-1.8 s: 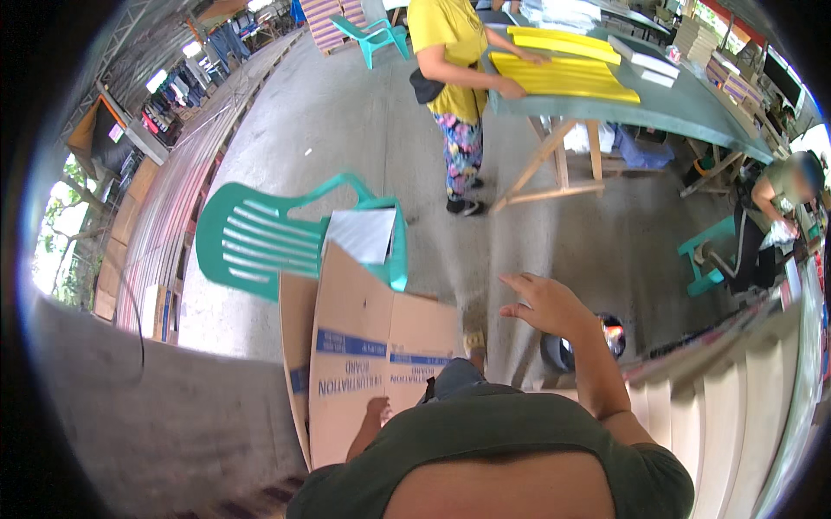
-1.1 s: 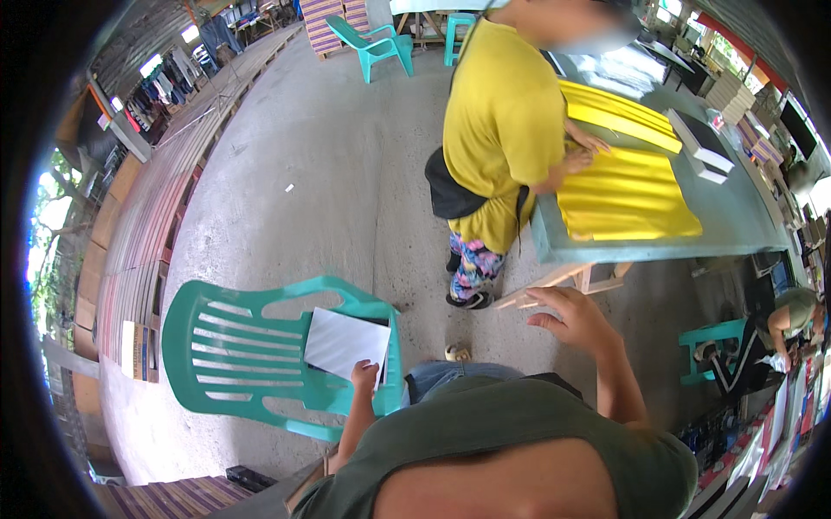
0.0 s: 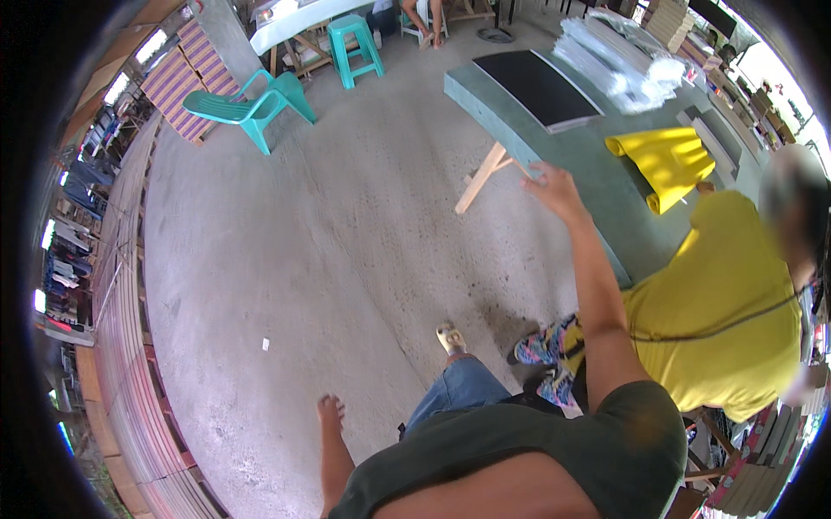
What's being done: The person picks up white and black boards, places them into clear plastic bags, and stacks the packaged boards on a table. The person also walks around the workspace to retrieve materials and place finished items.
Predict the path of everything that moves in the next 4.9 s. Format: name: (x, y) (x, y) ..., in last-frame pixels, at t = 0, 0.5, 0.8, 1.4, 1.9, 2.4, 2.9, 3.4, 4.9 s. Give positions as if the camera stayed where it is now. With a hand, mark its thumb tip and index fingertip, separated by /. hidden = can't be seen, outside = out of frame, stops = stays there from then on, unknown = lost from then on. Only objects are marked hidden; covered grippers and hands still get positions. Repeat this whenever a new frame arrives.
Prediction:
large black-and-white boards: (535, 87) (540, 81) (540, 64) (540, 80) (455, 37) (607, 163) outside hidden outside
left hand: (335, 395)/(329, 392) (334, 351)/(337, 353) (338, 240)/(336, 242) (339, 240)/(340, 243) (412, 113)/(418, 114) (505, 125)/(531, 109) outside/(638, 504) (626, 501)/(647, 489) outside
right hand: (528, 184)/(538, 168) (543, 123)/(550, 119) (566, 95)/(562, 85) (535, 123)/(550, 121) (489, 63)/(496, 68) (487, 368)/(555, 388) outside outside outside

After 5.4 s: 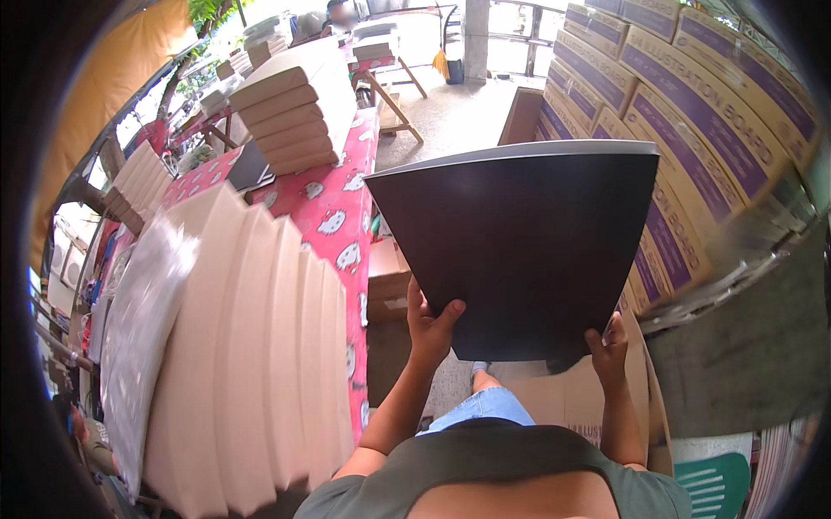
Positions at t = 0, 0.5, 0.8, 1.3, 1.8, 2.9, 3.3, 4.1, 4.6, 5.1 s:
large black-and-white boards: (519, 253) (478, 121) (460, 77) (438, 57) (367, 67) (295, 49) (288, 52) (285, 78) stops
small black-and-white board: (247, 167) (247, 167) (247, 167) (247, 167) (247, 167) (194, 207) (203, 203) (160, 150) stops
left hand: (464, 299)/(434, 265) (449, 129)/(431, 124) (435, 102)/(429, 103) (420, 73)/(415, 75) (364, 83)/(359, 83) (235, 186)/(226, 193) (223, 184)/(220, 186) (273, 82)/(273, 82) (317, 63)/(316, 55) (316, 48)/(317, 48)
right hand: (589, 326)/(596, 321) (529, 145)/(531, 143) (494, 94)/(495, 92) (463, 68)/(464, 67) (393, 64)/(393, 64) (308, 40)/(310, 36) (293, 55)/(292, 52) (317, 68)/(318, 68) (320, 60)/(322, 63) (324, 47)/(325, 46)

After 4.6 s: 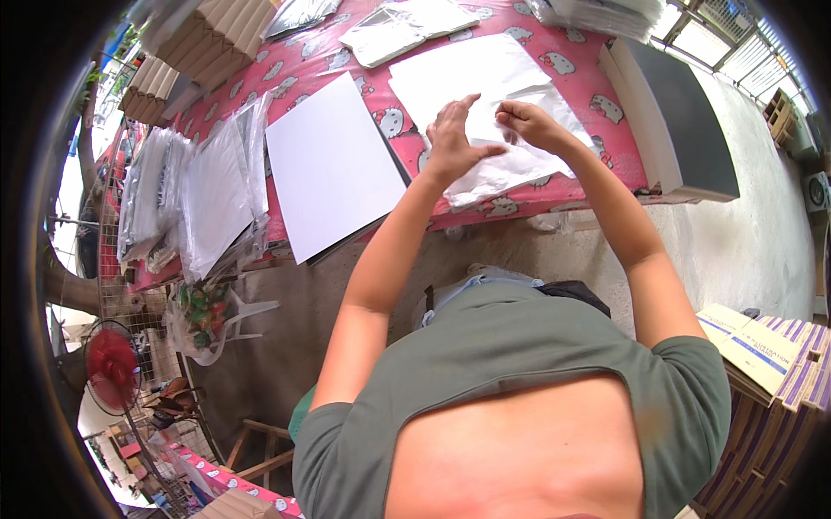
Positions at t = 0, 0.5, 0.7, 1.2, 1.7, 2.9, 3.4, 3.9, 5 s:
large black-and-white boards: (332, 166) (332, 166) (332, 166) (332, 166) (332, 166) (332, 166) (332, 166) (332, 166) (343, 206)
clear plastic bag: (513, 149) (523, 123) (511, 122) (456, 114) (313, 168) (242, 232) (256, 244) (346, 278) (366, 277)
clear plastic bag: hidden hidden hidden (529, 102) (555, 80) stops
left hand: (490, 140)/(477, 97) (498, 77)/(500, 76) (480, 63)/(484, 74) (362, 86)/(365, 83) (264, 184)/(271, 172) (237, 234)/(252, 236) (256, 302)/(265, 273) (310, 316)/(326, 291) (327, 285)/(330, 289)
right hand: (496, 121)/(496, 123) (541, 80)/(536, 71) (538, 72)/(538, 69) (545, 78)/(542, 77) (528, 117)/(528, 81) (309, 138)/(288, 145) (334, 51)/(321, 84) (421, 154)/(402, 178) (442, 226)/(444, 219)

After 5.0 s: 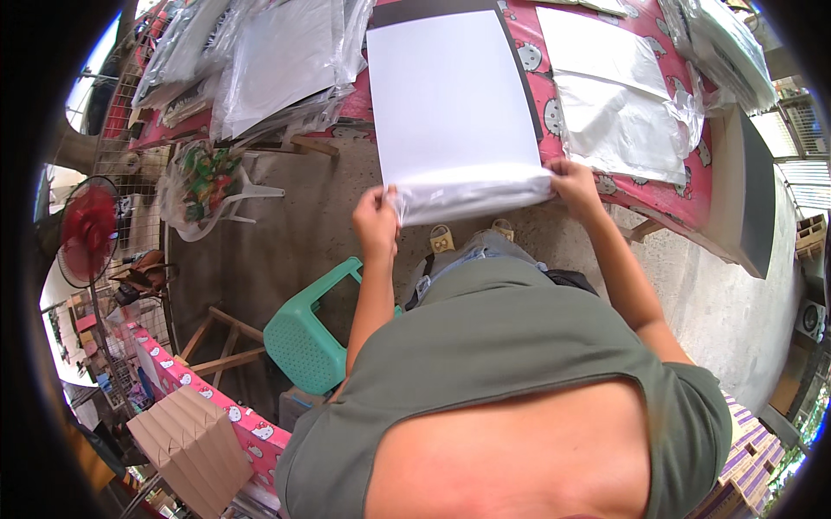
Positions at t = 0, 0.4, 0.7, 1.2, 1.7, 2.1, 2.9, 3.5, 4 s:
large black-and-white boards: (454, 110) (458, 87) outside (438, 31) (453, 106) (353, 42) (327, 19) stops
clear plastic bag: (470, 195) (459, 132) outside outside (446, 89) (349, 30) (326, 15) stops
clear plastic bag: (687, 114) (687, 114) (687, 114) (687, 114) (687, 114) (687, 114) (691, 112) (513, 78) (485, 85)
left hand: (393, 187)/(394, 192) (316, 159)/(312, 112) outside (362, 43)/(354, 37) (398, 220)/(396, 201) (306, 124)/(291, 115) (267, 72)/(225, 80) (443, 52)/(448, 58) (412, 52)/(419, 52)
right hand: (540, 175)/(542, 169) (626, 95)/(610, 64) outside (524, 13)/(521, 22) (559, 200)/(556, 188) (465, 132)/(479, 87) (676, 126)/(687, 125) (579, 57)/(585, 54) (551, 51)/(550, 47)

